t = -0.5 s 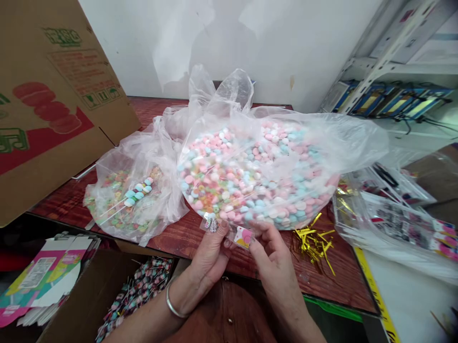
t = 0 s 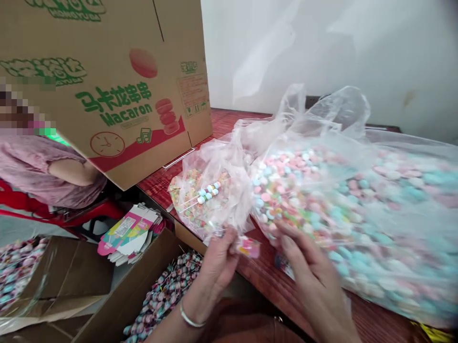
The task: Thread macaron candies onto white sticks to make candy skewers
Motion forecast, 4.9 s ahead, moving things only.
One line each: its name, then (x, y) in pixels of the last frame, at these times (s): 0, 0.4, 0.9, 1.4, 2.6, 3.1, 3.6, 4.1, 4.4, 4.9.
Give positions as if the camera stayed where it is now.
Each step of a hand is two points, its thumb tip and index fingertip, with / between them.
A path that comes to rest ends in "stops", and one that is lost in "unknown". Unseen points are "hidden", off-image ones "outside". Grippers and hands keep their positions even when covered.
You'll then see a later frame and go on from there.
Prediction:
candy skewer with pink top: (208, 197) (210, 195) (223, 191) (301, 256) (333, 295) (333, 293) (339, 295) (343, 290) (347, 293) (345, 285)
clear printed candy wrapper: (236, 245) (161, 233) (187, 220) hidden (322, 240) (325, 239) (333, 243) (341, 246) (349, 249) (349, 249)
left hand: (235, 228)/(230, 231) (159, 222)/(159, 230) (188, 208)/(185, 218) unknown
right hand: (276, 238)/(269, 232) (185, 191)/(182, 195) (229, 218)/(223, 218) (365, 329)/(342, 291) outside outside outside outside outside outside

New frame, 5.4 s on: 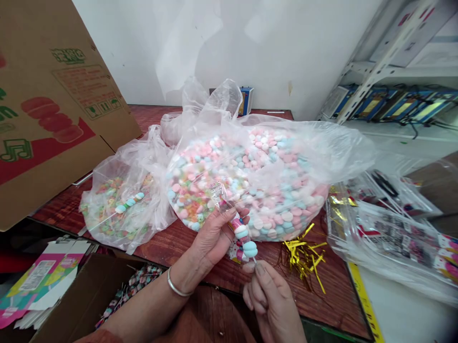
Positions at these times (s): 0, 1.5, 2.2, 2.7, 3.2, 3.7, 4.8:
candy skewer with pink top: (243, 233) (247, 234) (251, 227) (248, 226) (244, 223) (243, 223) (253, 225)
clear printed candy wrapper: (226, 208) (235, 205) (245, 206) (242, 206) (239, 209) (235, 204) (248, 210)
left hand: (237, 208)/(234, 204) (244, 203)/(245, 208) (260, 215)/(262, 225) (247, 204)/(259, 219) (252, 205)/(252, 207) (248, 201)/(247, 203) (254, 203)/(259, 208)
right hand: (258, 263)/(241, 269) (259, 261)/(254, 273) (258, 249)/(249, 247) (261, 262)/(254, 278) (256, 263)/(252, 263) (262, 254)/(251, 267) (269, 256)/(258, 266)

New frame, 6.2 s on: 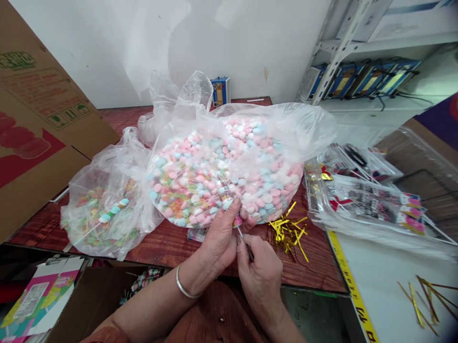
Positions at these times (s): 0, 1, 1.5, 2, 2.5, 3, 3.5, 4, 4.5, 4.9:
candy skewer with pink top: (230, 205) (232, 199) (246, 202) (249, 209) (236, 224) (247, 227) (251, 221) (275, 231) (274, 225) (262, 213)
clear printed candy wrapper: (228, 198) (232, 199) (245, 200) (248, 207) (236, 222) (247, 225) (252, 219) (276, 232) (275, 225) (263, 211)
gold twist tie: hidden hidden hidden hidden hidden hidden hidden (264, 241) (258, 236) (257, 232)
left hand: (241, 198)/(240, 208) (246, 203)/(249, 204) (257, 223)/(260, 225) (257, 231)/(259, 238) (249, 249)/(253, 244) (254, 252)/(255, 250) (252, 238)/(248, 240) (247, 230)/(257, 228) (249, 230)/(258, 227) (263, 232)/(258, 232)
right hand: (242, 241)/(238, 248) (251, 230)/(242, 241) (257, 228)/(253, 238) (255, 235)/(250, 238) (245, 251)/(242, 260) (268, 258)/(260, 265) (302, 243)/(297, 247) (266, 242)/(261, 252) (259, 240)/(254, 241) (263, 237)/(259, 237)

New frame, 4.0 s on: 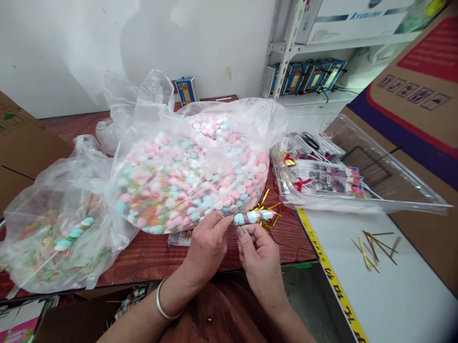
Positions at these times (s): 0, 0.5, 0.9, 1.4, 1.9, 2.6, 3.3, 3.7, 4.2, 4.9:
candy skewer with pink top: (250, 218) (249, 213) (236, 203) (248, 207) (238, 203) (237, 237) (242, 231) (234, 224) (47, 318) hidden
clear printed candy wrapper: (252, 218) (250, 212) (237, 201) (249, 206) (240, 202) (239, 237) (243, 227) (234, 220) (49, 314) hidden
gold twist tie: (241, 229) (235, 226) (235, 222) (235, 223) (230, 221) (243, 237) (243, 258) (242, 244) hidden hidden
left hand: (225, 223)/(234, 219) (227, 222)/(235, 217) (238, 220)/(235, 222) (233, 224)/(238, 220) (233, 218)/(241, 225) (231, 241)/(247, 255) (222, 224)/(257, 234) (229, 238)/(251, 243) (68, 323)/(73, 311) (194, 245)/(204, 239)
right hand: (242, 230)/(239, 240) (236, 229)/(233, 231) (241, 225)/(238, 226) (239, 227)/(237, 233) (235, 224)/(232, 229) (243, 234)/(247, 247) (251, 256)/(250, 270) (243, 248)/(246, 260) (223, 235)/(222, 239) (214, 239)/(205, 238)

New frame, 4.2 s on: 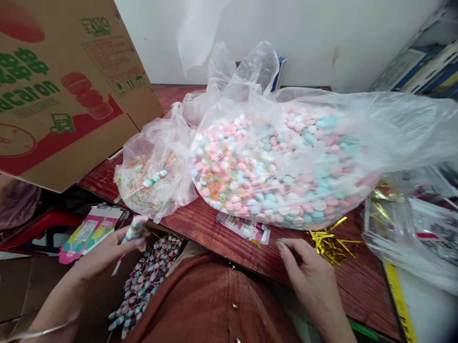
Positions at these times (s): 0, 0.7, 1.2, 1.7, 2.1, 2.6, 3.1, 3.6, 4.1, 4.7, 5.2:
candy skewer with blue top: (154, 178) (154, 178) (154, 178) (154, 178) (154, 178) (154, 178) (154, 178) (151, 177) (189, 183) (269, 217) (281, 222)
clear printed candy wrapper: (243, 228) (243, 226) (233, 224) (198, 221) (186, 207) (182, 209) (148, 205) (77, 225) (133, 190) (225, 186) (243, 190)
left hand: (143, 241)/(148, 235) (250, 237)/(257, 236) (244, 220)/(244, 215) (219, 212)/(225, 213) (199, 200)/(201, 212) (193, 200)/(196, 210) (152, 202)/(156, 205) (71, 221)/(81, 226) (131, 184)/(135, 195) (223, 179)/(221, 188) (244, 185)/(236, 191)
right hand: (280, 243)/(275, 245) (269, 242)/(260, 235) (260, 235)/(260, 237) unknown

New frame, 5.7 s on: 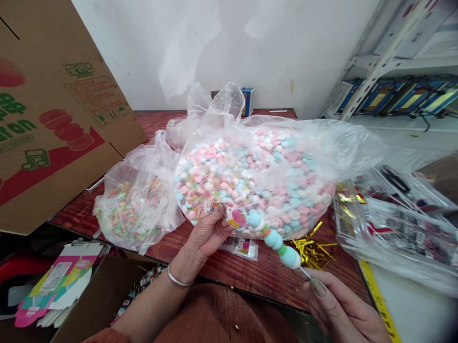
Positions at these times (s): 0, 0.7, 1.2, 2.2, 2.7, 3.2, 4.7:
candy skewer with blue top: (273, 239) (264, 239) (254, 237) (252, 213) (260, 214) (267, 219) (300, 275)
clear printed candy wrapper: (225, 214) (227, 212) (235, 205) (258, 217) (264, 214) (270, 218) (307, 278)
left hand: (224, 206)/(222, 210) (227, 205)/(226, 212) (245, 199)/(245, 197) (269, 209)/(267, 205) (288, 228)/(294, 241) (285, 246)/(289, 252) (271, 264)/(289, 270)
right hand: (312, 285)/(293, 270) (304, 289)/(290, 269) (277, 268)/(261, 281) (275, 254)/(266, 258) (279, 249)/(267, 257) (281, 252)/(271, 256) (360, 289)/(353, 294)

